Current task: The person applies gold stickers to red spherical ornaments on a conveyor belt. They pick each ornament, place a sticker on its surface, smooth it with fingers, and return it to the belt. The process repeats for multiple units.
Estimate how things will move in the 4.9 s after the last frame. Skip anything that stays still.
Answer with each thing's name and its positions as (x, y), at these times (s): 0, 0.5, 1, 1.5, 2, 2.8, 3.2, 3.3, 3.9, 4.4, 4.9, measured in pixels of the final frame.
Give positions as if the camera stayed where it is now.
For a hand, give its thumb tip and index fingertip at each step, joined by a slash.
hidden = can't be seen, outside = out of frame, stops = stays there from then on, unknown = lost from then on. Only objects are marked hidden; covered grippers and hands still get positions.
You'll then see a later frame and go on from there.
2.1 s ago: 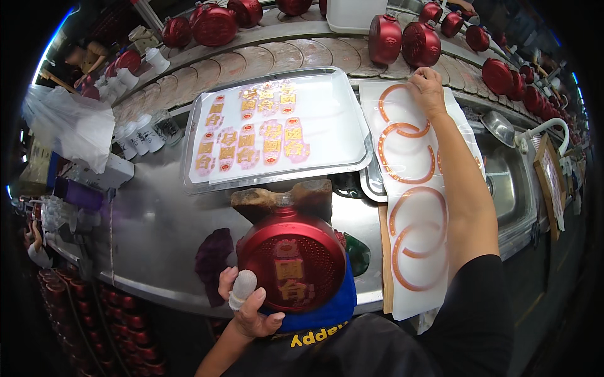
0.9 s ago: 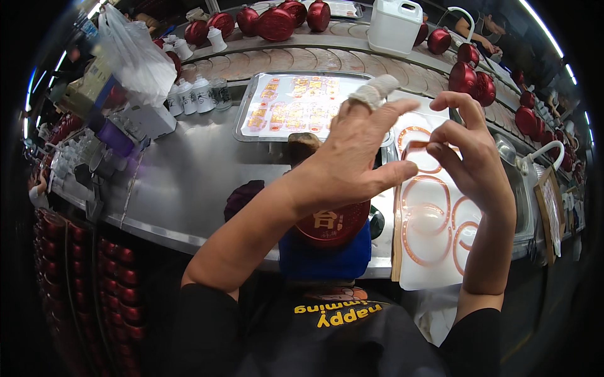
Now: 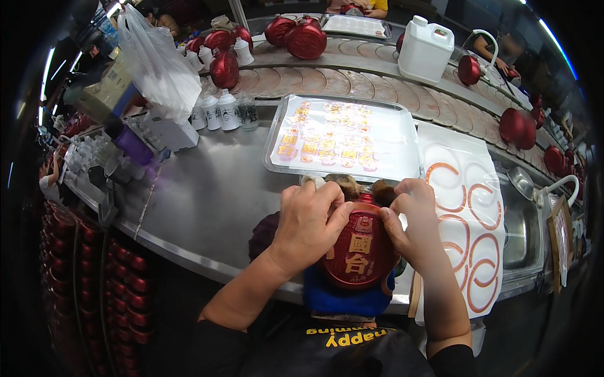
gold ring-shaped sticker: (365, 207) (362, 209) (362, 210) (363, 210) (362, 210) (359, 209) (353, 209) stops
left hand: (349, 206)/(337, 207) (350, 207)/(337, 210) (348, 206)/(336, 210) (348, 206)/(336, 210) (347, 207)/(335, 210) (338, 209)/(325, 215) (342, 210)/(326, 213) (336, 217)/(328, 219) (350, 256)/(319, 217) (329, 280)/(319, 272) (333, 236)/(329, 212)
right hand: (383, 212)/(394, 212) (383, 235)/(376, 211) (382, 239)/(376, 212) (382, 238)/(377, 214) (381, 236)/(376, 210) (381, 233)/(375, 205) (374, 233)/(364, 205) stops

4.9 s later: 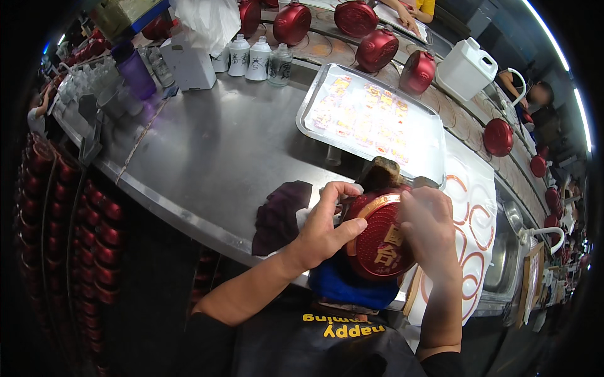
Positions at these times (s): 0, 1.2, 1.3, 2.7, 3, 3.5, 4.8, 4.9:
gold ring-shaped sticker: (385, 200) (387, 197) (388, 196) (412, 209) (414, 214) (419, 219) (415, 230) (415, 235)
left hand: (363, 222)/(357, 195) (356, 243)/(353, 191) (357, 245)/(353, 192) (400, 239)/(407, 197) (401, 241)/(408, 204) (406, 248)/(414, 210) (402, 255)/(417, 217) (402, 260)/(417, 223)
right hand: (402, 224)/(404, 195) (403, 223)/(405, 194) (403, 223)/(405, 194) (407, 250)/(417, 220) (405, 255)/(421, 228) (407, 247)/(416, 239) (400, 262)/(409, 251) (401, 265)/(408, 254)

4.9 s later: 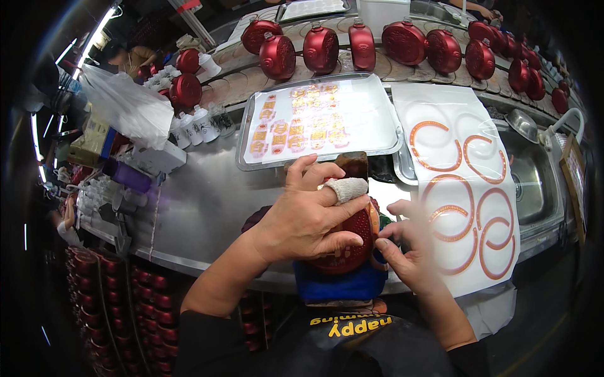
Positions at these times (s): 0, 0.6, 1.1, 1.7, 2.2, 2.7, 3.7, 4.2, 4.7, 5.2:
gold ring-shaped sticker: (373, 212) (375, 219) (373, 223) (332, 185) (328, 180) (329, 180) (332, 178) (334, 175) (338, 175) (339, 174)
left hand: (359, 245)/(364, 200) (357, 253)/(367, 209) (364, 253)/(370, 208) (363, 310)/(356, 291) (353, 264)/(353, 264) (348, 271)/(353, 265) (319, 273)/(316, 271) (315, 273)/(311, 268) (318, 264)/(310, 260) (316, 256)/(310, 257)
right hand: (376, 247)/(381, 233) (388, 239)/(388, 212) (375, 254)/(377, 246) (400, 235)/(382, 210) (387, 255)/(371, 230) (390, 261)/(372, 237) (363, 247)/(371, 198) (356, 258)/(389, 194) (359, 258)/(389, 196) (362, 257)/(390, 193)

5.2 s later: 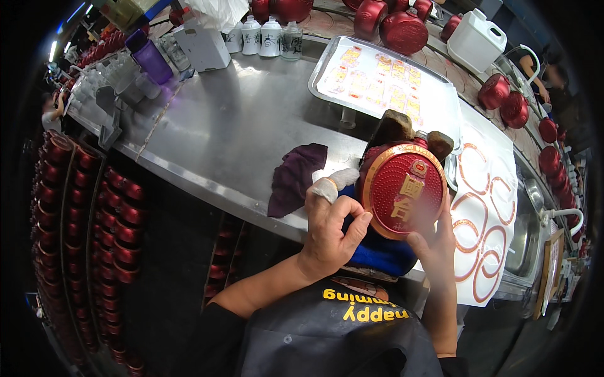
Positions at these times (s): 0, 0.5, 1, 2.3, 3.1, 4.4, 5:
left hand: (367, 215)/(358, 214) (373, 216)/(357, 208) (382, 227)/(353, 174) (387, 235)/(356, 167) (384, 238)/(350, 169) (385, 242)/(349, 169) (376, 228)/(345, 164)

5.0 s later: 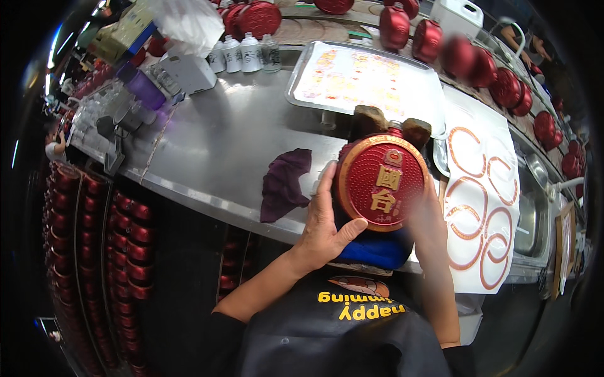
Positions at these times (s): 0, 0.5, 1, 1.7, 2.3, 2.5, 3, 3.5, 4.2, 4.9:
green scraper card: hidden hidden hidden hidden hidden hidden hidden (454, 231) (407, 221) (402, 212)
left hand: (365, 223)/(327, 164) (359, 213)/(336, 166) (364, 218)/(337, 164) (372, 222)/(335, 166) (370, 220)/(336, 166) (369, 245)/(342, 187) (376, 212)/(372, 147) (407, 254)/(426, 217) (357, 249)/(336, 191) (364, 224)/(325, 164)
right hand: (406, 208)/(423, 174) (414, 208)/(427, 173) (417, 209)/(429, 177) (419, 211)/(430, 178) (419, 212)/(432, 179) (417, 216)/(431, 178) (405, 232)/(430, 182) (459, 223)/(465, 215) (402, 232)/(411, 222) (398, 220)/(406, 215)

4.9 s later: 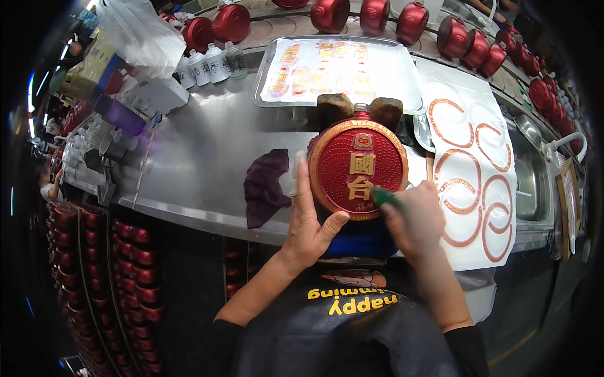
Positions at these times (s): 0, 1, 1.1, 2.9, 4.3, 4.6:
green scraper card: (386, 198) hidden hidden (436, 206) (399, 199) (399, 199)
dark purple cloth: (266, 187) (266, 187) (266, 187) (266, 187) (324, 156) (348, 137)
left hand: (348, 216)/(300, 161) (351, 215)/(306, 157) (352, 216)/(306, 157) (275, 205)/(266, 177) (368, 178)/(397, 155) (350, 163)/(373, 137)

